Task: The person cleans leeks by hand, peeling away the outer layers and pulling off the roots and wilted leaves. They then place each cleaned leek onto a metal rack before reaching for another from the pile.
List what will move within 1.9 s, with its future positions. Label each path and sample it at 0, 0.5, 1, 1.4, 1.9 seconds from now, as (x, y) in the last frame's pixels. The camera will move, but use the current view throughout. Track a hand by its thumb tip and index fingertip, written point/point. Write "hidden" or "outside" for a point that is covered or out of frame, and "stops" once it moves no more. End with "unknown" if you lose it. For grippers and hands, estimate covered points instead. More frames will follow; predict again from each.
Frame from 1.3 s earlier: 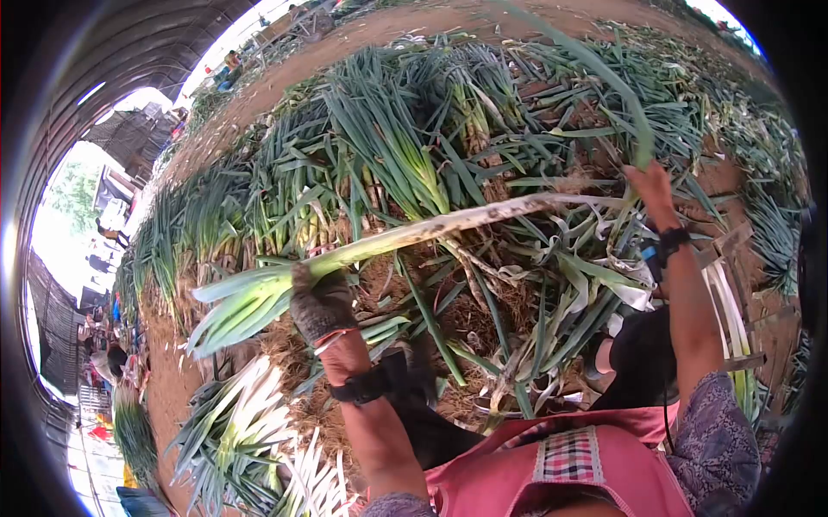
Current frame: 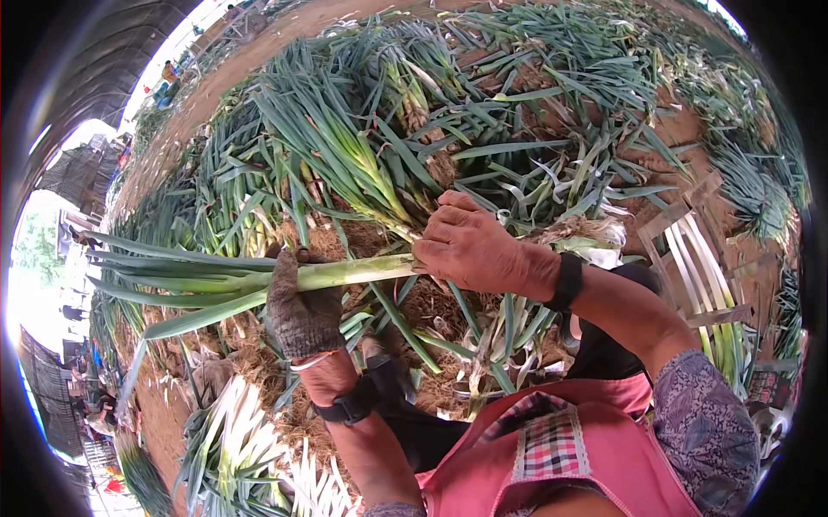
long leek with white stalk and green leaves: (349, 271) (340, 282) (307, 305) (273, 290) (302, 290)
pale outer leek skin: hidden (435, 204) (589, 167) hidden hidden
left hand: (280, 257)/(280, 244) (276, 292)/(246, 236) (189, 347)/(187, 335) (198, 341)/(208, 343) (229, 298)/(239, 288)
right hand: (427, 268)/(439, 259) (442, 203)/(434, 213) (629, 158)/(628, 158) (573, 134)/(576, 131) (410, 265)/(399, 224)

